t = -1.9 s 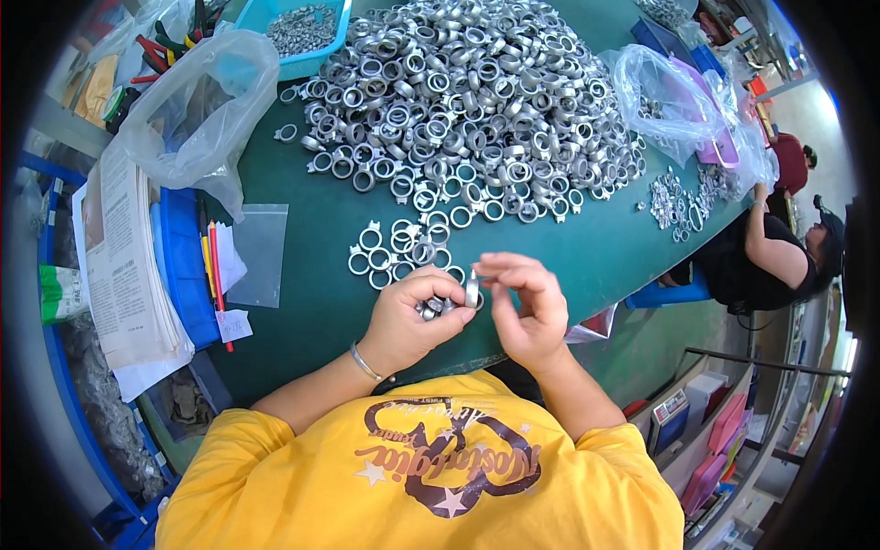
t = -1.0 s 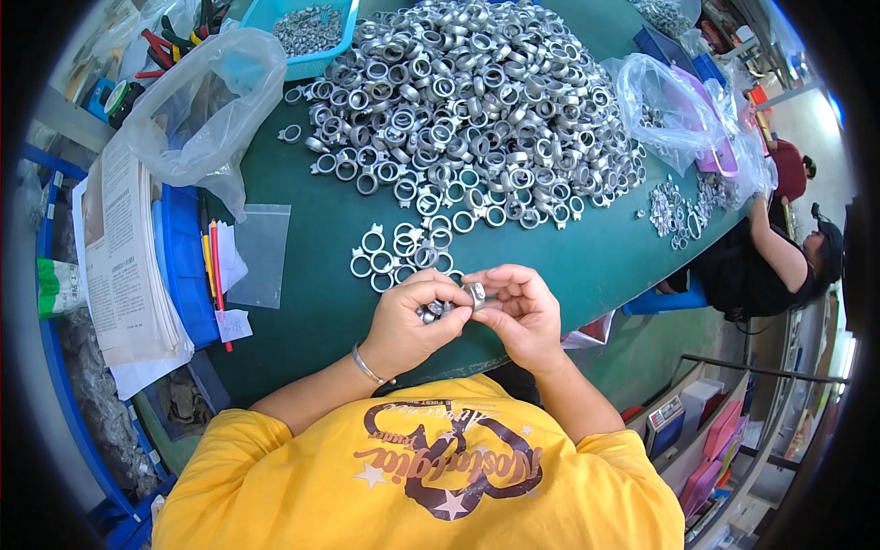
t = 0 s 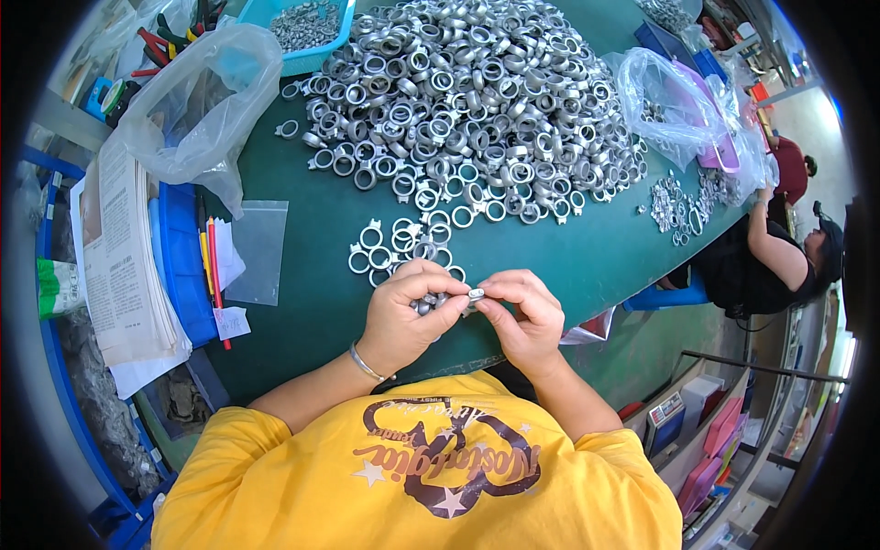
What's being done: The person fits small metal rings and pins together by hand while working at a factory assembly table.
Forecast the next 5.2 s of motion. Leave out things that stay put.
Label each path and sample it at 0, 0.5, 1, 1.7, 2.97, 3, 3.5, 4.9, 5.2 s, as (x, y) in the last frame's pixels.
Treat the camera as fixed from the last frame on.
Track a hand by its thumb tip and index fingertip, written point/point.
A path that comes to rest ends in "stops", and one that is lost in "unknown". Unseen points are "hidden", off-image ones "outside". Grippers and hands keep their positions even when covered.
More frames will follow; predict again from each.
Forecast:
handful of silver metal rings: (428, 302) (426, 305) (416, 296) (420, 290) (432, 306) (432, 306) (424, 301) (437, 282) (624, 286)
silver metal ring: (473, 297) (473, 299) (646, 111) hidden hidden hidden hidden hidden hidden
left hand: (460, 301)/(463, 290) (457, 301)/(463, 291) (437, 277)/(439, 272) (452, 294)/(453, 276) (465, 309)/(462, 293) (464, 308)/(462, 293) (461, 299)/(463, 292) (397, 258)/(470, 268) (409, 260)/(489, 272)
right hand: (478, 302)/(487, 287) (481, 302)/(487, 290) (645, 125)/(643, 115) (487, 285)/(485, 273) (480, 310)/(487, 307) (480, 309)/(489, 306) (496, 311)/(517, 287) (426, 291)/(432, 273) (648, 262)/(633, 260)

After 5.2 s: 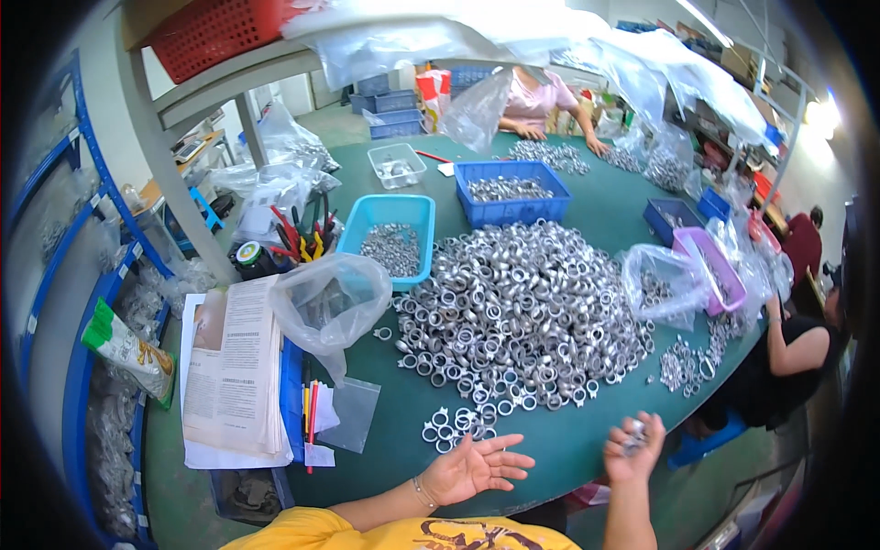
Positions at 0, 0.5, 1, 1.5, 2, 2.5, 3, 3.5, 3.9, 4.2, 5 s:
silver metal ring: hidden hidden hidden (524, 421) (515, 461) (514, 463) (517, 461) (510, 466) (478, 454) (477, 455) (486, 453)
left hand: (465, 433)/(521, 443) (450, 434)/(475, 429) (476, 480)/(472, 460) (494, 446)/(492, 441) (503, 463)/(506, 461) (503, 470)/(506, 468) (504, 473)/(508, 461) (498, 461)/(505, 459) (460, 429)/(496, 438) (456, 428)/(496, 438) (459, 426)/(502, 431)
right hand: (652, 417)/(639, 419) (601, 448)/(601, 448) (623, 457)/(623, 461) (532, 430)/(529, 424) (518, 471)/(520, 466) (516, 471)/(519, 466) (530, 456)/(524, 450) (517, 472)/(521, 461) (513, 448)/(520, 442) (522, 452)/(524, 448) (527, 450)/(529, 440)

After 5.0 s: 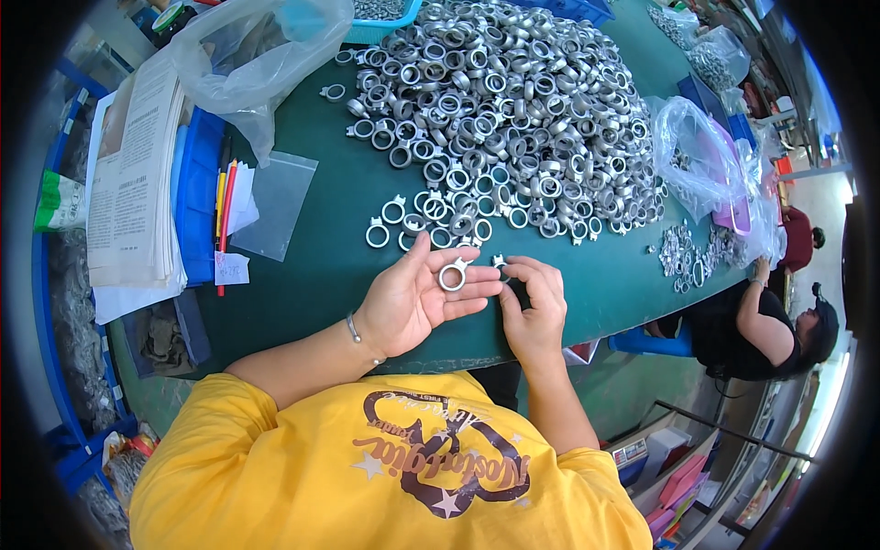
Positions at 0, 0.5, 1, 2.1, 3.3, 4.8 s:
silver metal ring: (452, 276) (480, 286) (490, 283) (436, 298) (434, 300) hidden
silver metal ring: (502, 269) (498, 260) (498, 260) (482, 291) (494, 299) hidden
silver metal ring: hidden hidden hidden (466, 278) (466, 278) (487, 287)
left hand: (422, 230)/(479, 249) (460, 270)/(489, 262) (470, 294)/(473, 282) (473, 305)/(472, 297) (472, 305)/(467, 296) (447, 274)/(454, 263)
right hand: (504, 283)/(511, 271) (468, 301)/(490, 275) (507, 276)/(497, 265) (483, 307)/(489, 301) (512, 303)/(501, 279) (490, 287)/(509, 275)

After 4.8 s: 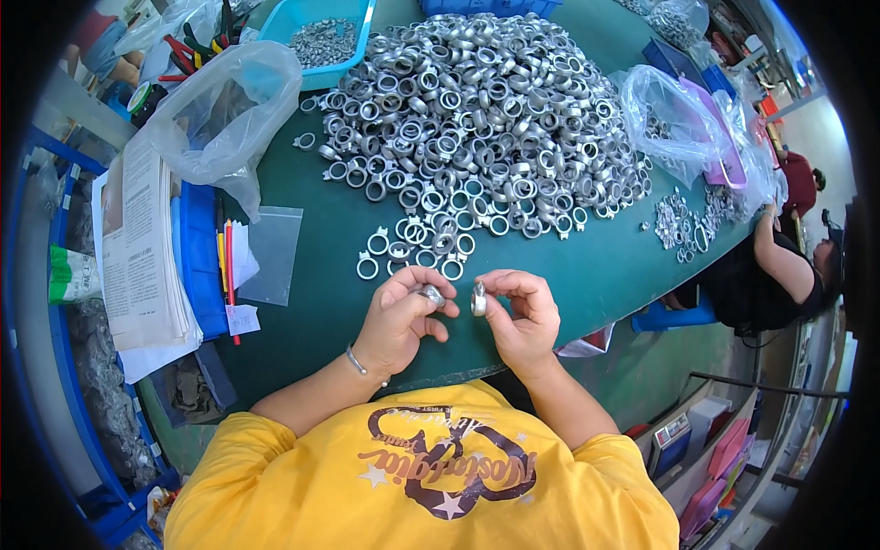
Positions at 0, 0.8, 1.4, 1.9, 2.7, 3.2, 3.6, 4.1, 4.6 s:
silver metal ring: (478, 298) (476, 304) (474, 300) (441, 292) hidden hidden hidden hidden hidden
silver metal ring: (451, 268) (451, 268) (451, 268) (451, 268) (468, 293) (460, 302) (461, 310) (421, 273) hidden
silver metal ring: (465, 243) (465, 243) (465, 243) (466, 244) (452, 270) (452, 270) (452, 270) (452, 270) (463, 287)
small bunch of silver metal rings: (430, 296) (425, 308) (423, 305) (415, 303) (424, 306) (422, 303) (424, 317) (390, 280) (420, 299)
left hand: (438, 293)/(444, 281) (458, 309)/(452, 297) (454, 296)/(460, 295) (423, 274)/(441, 271) (455, 304)/(452, 280) (454, 305)/(452, 286) (451, 308)/(449, 295) (420, 275)/(420, 257) (449, 300)/(447, 291)
right hand: (482, 298)/(497, 283) (485, 318)/(487, 286) (483, 302)/(482, 289) (484, 265)/(478, 252) (479, 304)/(480, 275) (470, 318)/(477, 292) (467, 327)/(473, 304) (474, 270)/(480, 266) (465, 287)/(463, 275)

